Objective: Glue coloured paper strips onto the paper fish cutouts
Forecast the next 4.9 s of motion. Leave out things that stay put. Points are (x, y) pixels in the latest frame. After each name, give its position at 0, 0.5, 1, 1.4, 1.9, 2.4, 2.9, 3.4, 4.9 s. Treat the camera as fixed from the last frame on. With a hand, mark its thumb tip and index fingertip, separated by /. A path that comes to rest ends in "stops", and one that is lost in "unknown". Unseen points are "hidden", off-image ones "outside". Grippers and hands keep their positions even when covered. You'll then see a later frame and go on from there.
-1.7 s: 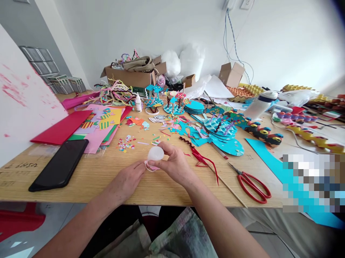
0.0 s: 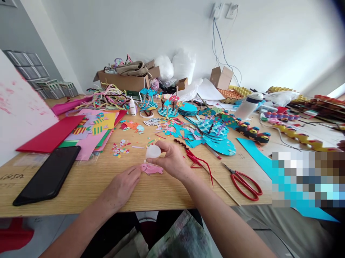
translucent white glue bottle: (153, 153) (149, 152) (161, 154) (158, 156) (154, 155) (152, 153) (155, 153) (157, 151) (152, 153)
right hand: (147, 160)/(153, 156) (144, 160)/(150, 155) (154, 161)/(160, 157) (150, 164)/(156, 159) (148, 162)/(155, 159) (145, 159)/(152, 157) (149, 160)/(154, 156) (149, 160)/(154, 153) (147, 162)/(151, 155)

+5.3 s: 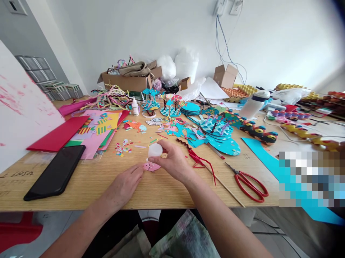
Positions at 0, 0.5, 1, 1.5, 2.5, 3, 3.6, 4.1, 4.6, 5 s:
translucent white glue bottle: (155, 151) (156, 151) (155, 150) (158, 150) (157, 155) (164, 152) (161, 154) (160, 154) (161, 151) (165, 151)
right hand: (150, 160)/(154, 154) (151, 157)/(154, 153) (150, 157)/(154, 152) (152, 157)/(156, 152) (152, 163)/(157, 158) (157, 159)/(162, 156) (155, 162)/(159, 157) (154, 162)/(158, 156) (154, 158)/(158, 153) (158, 157)/(163, 153)

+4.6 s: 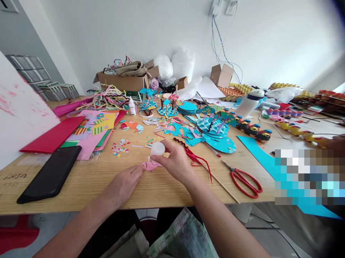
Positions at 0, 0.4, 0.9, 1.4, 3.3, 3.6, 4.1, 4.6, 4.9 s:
translucent white glue bottle: (157, 150) (161, 150) (164, 148) (180, 144) (187, 114) (185, 113) stops
thin wooden stick: (221, 186) (221, 186) (221, 186) (221, 186) (221, 186) (221, 186) (221, 186) (211, 177) (214, 169)
small blue paper dot: hidden hidden hidden hidden (141, 134) (145, 140) (146, 148) (153, 152) (146, 150)
left hand: (140, 175)/(146, 174) (139, 175)/(146, 177) (141, 175)/(146, 174) (138, 175)/(143, 181) (144, 138)/(144, 138) (147, 143)/(145, 143) (148, 148)/(145, 149) (153, 155)/(150, 154) (145, 151)/(143, 151)
right hand: (150, 157)/(155, 152) (155, 156)/(159, 152) (158, 155)/(162, 150) (187, 139)/(185, 139) (186, 116)/(188, 115) (186, 117)/(186, 115) (223, 145)/(221, 149) (220, 177)/(220, 182) (228, 175)/(226, 181)

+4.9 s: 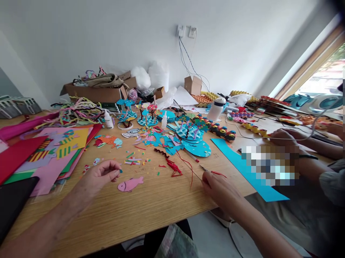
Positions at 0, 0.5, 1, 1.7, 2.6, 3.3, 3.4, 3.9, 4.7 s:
pink paper fish cutout: (130, 185) (130, 185) (130, 185) (130, 185) (124, 188) (123, 188) (125, 187) (122, 189) (130, 186)
thin wooden stick: (195, 174) (212, 153) (165, 155) (134, 160) (124, 167) (128, 165) (129, 160) (121, 195) (149, 162)
small blue paper dot: (121, 171) (152, 191) (133, 186) (129, 182) (127, 186) stops
left hand: (121, 172)/(120, 170) (153, 193)/(151, 191) (138, 185)/(136, 184) (126, 182)/(126, 182) (113, 196)/(127, 188) (113, 197)/(126, 189) (113, 197)/(126, 189) (119, 204)/(127, 206) (110, 194)/(123, 189)
right hand: (206, 180)/(205, 186) (215, 175)/(215, 168) (160, 179)/(158, 175) (135, 181)/(134, 185) (130, 185)/(131, 186) (129, 184)/(132, 183) (131, 177)/(134, 179) (122, 215)/(131, 243) (137, 167)/(134, 172)

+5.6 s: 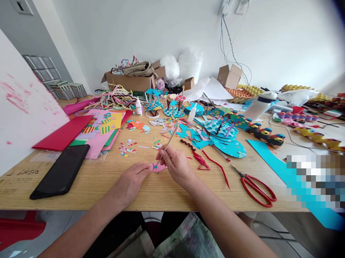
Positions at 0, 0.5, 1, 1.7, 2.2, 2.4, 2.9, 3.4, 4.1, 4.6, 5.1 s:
thin wooden stick: (168, 144) (168, 146) (167, 146) (169, 147) (172, 146) (176, 146) (198, 136) (198, 139) (193, 142) (189, 144) (189, 143)
left hand: (147, 174)/(155, 169) (146, 173)/(155, 169) (146, 173)/(156, 169) (146, 174)/(155, 169) (146, 173)/(155, 169) (146, 174)/(155, 170) (119, 154)/(122, 157) (124, 153)/(127, 157) (138, 156)/(140, 157) (156, 167)/(156, 171) (154, 168)/(157, 171)
right hand: (160, 150)/(158, 158) (161, 151)/(158, 159) (160, 153)/(157, 160) (161, 151)/(158, 159) (162, 152)/(160, 161) (166, 151)/(161, 157) (186, 139)/(181, 144) (187, 141)/(182, 147) (185, 143)/(180, 149) (183, 145)/(179, 151) (181, 146)/(178, 153)

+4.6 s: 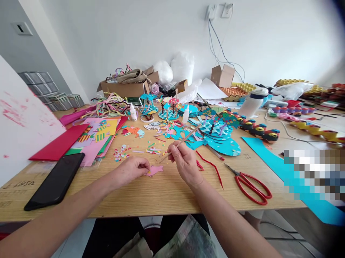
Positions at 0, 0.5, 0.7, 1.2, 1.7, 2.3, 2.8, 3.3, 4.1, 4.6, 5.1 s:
thin wooden stick: (177, 145) (177, 145) (177, 146) (177, 147) (175, 148) (162, 152) (162, 155) (163, 153) (164, 155) stops
left hand: (149, 171)/(149, 175) (147, 172)/(150, 175) (146, 171)/(150, 175) (145, 171)/(148, 175) (144, 171)/(148, 174) (142, 174)/(148, 176) stops
right hand: (172, 147)/(169, 154) (170, 148)/(168, 156) (169, 149)/(167, 157) (168, 150)/(166, 158) (166, 152)/(164, 159) (153, 159)/(150, 168) (153, 161)/(150, 169) stops

